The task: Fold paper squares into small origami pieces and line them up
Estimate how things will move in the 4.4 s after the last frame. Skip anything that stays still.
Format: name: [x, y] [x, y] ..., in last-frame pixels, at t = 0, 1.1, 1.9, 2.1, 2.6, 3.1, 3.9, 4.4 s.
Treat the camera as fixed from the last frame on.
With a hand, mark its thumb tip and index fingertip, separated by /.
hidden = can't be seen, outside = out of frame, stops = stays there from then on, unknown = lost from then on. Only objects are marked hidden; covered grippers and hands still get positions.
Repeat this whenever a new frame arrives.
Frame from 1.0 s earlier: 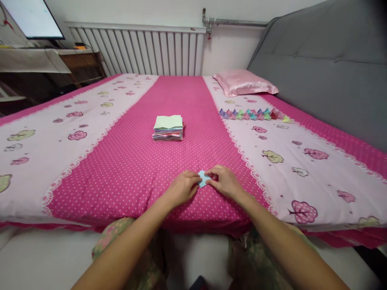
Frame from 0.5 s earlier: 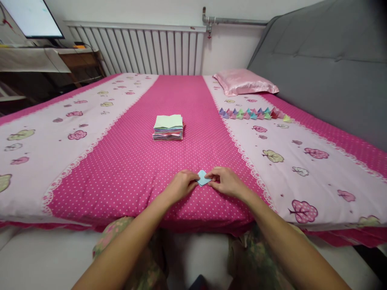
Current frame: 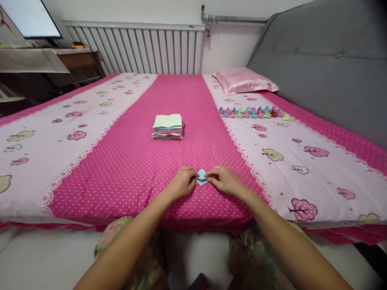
light blue origami piece: [201, 177] [201, 177] [203, 177] [203, 177] [203, 177] [202, 178] [202, 169] [203, 171]
left hand: [195, 179]/[200, 180] [194, 173]/[192, 180] [197, 176]/[199, 176] [199, 176]/[199, 176] [199, 176]/[199, 176] [192, 177]/[198, 174] [195, 176]/[201, 170] [202, 174]/[203, 176]
right hand: [209, 179]/[204, 178] [201, 173]/[204, 178] [206, 175]/[204, 173] [205, 176]/[204, 173] [206, 177]/[204, 173] [212, 179]/[203, 173] [207, 170]/[205, 171] [204, 172]/[201, 169]

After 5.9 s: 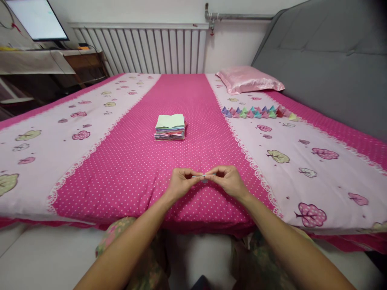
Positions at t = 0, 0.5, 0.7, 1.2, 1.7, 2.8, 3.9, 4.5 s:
left hand: [205, 178]/[204, 176] [204, 176]/[202, 176] [202, 173]/[201, 173] [203, 175]/[204, 173] [204, 178]/[206, 177] [204, 176]/[204, 173] [192, 175]/[195, 174] [205, 176]/[208, 172]

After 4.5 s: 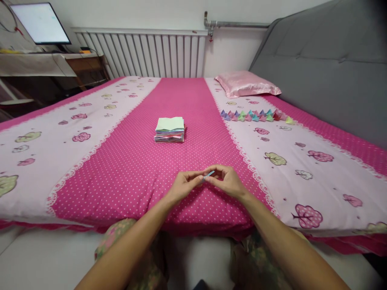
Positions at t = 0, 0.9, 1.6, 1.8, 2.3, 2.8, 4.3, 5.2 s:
light blue origami piece: [208, 175] [204, 179] [200, 174] [201, 173] [202, 172] [202, 177] [209, 180] [202, 173]
left hand: [204, 178]/[208, 174] [208, 181]/[208, 176] [202, 178]/[204, 166] [206, 178]/[205, 166] [206, 179]/[201, 175] [209, 183]/[204, 185] [208, 187]/[204, 193] [204, 177]/[201, 177]
right hand: [206, 179]/[204, 174] [207, 179]/[201, 166] [204, 176]/[205, 174] [203, 177]/[208, 171] [204, 177]/[207, 170] [204, 176]/[202, 176] [202, 178]/[203, 181] [206, 173]/[206, 174]

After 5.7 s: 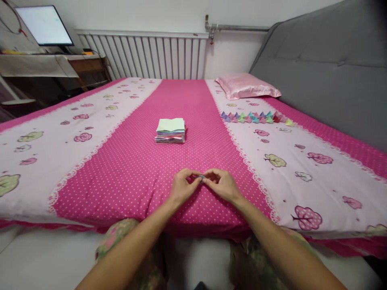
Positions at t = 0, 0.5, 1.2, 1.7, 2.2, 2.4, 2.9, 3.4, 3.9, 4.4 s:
left hand: [201, 178]/[202, 176] [203, 180]/[204, 178] [201, 180]/[202, 180] [197, 179]/[198, 179] [189, 177]/[193, 178] [190, 177]/[193, 179] [195, 182]/[196, 181] stops

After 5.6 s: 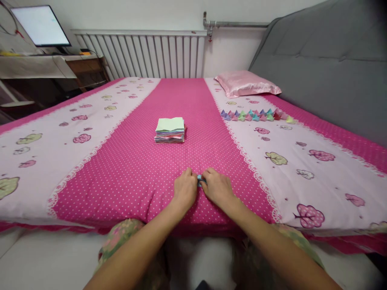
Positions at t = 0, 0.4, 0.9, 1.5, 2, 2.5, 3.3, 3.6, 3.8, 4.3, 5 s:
light blue origami piece: [200, 180] [201, 180] [200, 181] [199, 180] [200, 180] [199, 179] [270, 142] [294, 135] [296, 129] [291, 118] [281, 115]
left hand: [194, 180]/[195, 183] [194, 180]/[195, 182] [195, 178]/[195, 182] [196, 178]/[196, 182] [195, 178]/[197, 180] [177, 161]/[178, 161] [178, 159]/[176, 160] [197, 155]/[196, 154] [244, 147]/[241, 146] [279, 160]/[278, 158] [278, 165]/[279, 159]
right hand: [203, 180]/[204, 180] [209, 178]/[206, 183] [205, 175]/[202, 179] [202, 177]/[201, 181] [203, 179]/[205, 180] [207, 181]/[205, 180] [279, 149]/[273, 147] [303, 143]/[296, 140] [303, 136]/[297, 134] [296, 124]/[293, 123] [288, 119]/[285, 118]

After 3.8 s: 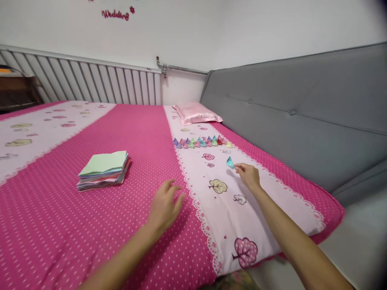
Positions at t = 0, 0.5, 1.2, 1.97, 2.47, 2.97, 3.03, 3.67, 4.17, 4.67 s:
light blue origami piece: [230, 163] [228, 150] [224, 145] stops
pale green paper square: [105, 163] [105, 163] [105, 163] [105, 163] [105, 163] [105, 163] [105, 163] [106, 167] [107, 168] [155, 176]
left hand: [182, 193]/[182, 190] [222, 195]/[222, 192] [223, 199]/[223, 192] [222, 201]/[223, 192] [222, 196]/[223, 192] [169, 161]/[168, 158] [152, 158]/[151, 155] [114, 174]/[116, 167] [114, 170]/[116, 169] [168, 177]/[168, 180]
right hand: [237, 167]/[233, 166] [234, 155]/[232, 153] [229, 148]/[228, 147] [230, 148]/[233, 143] unknown

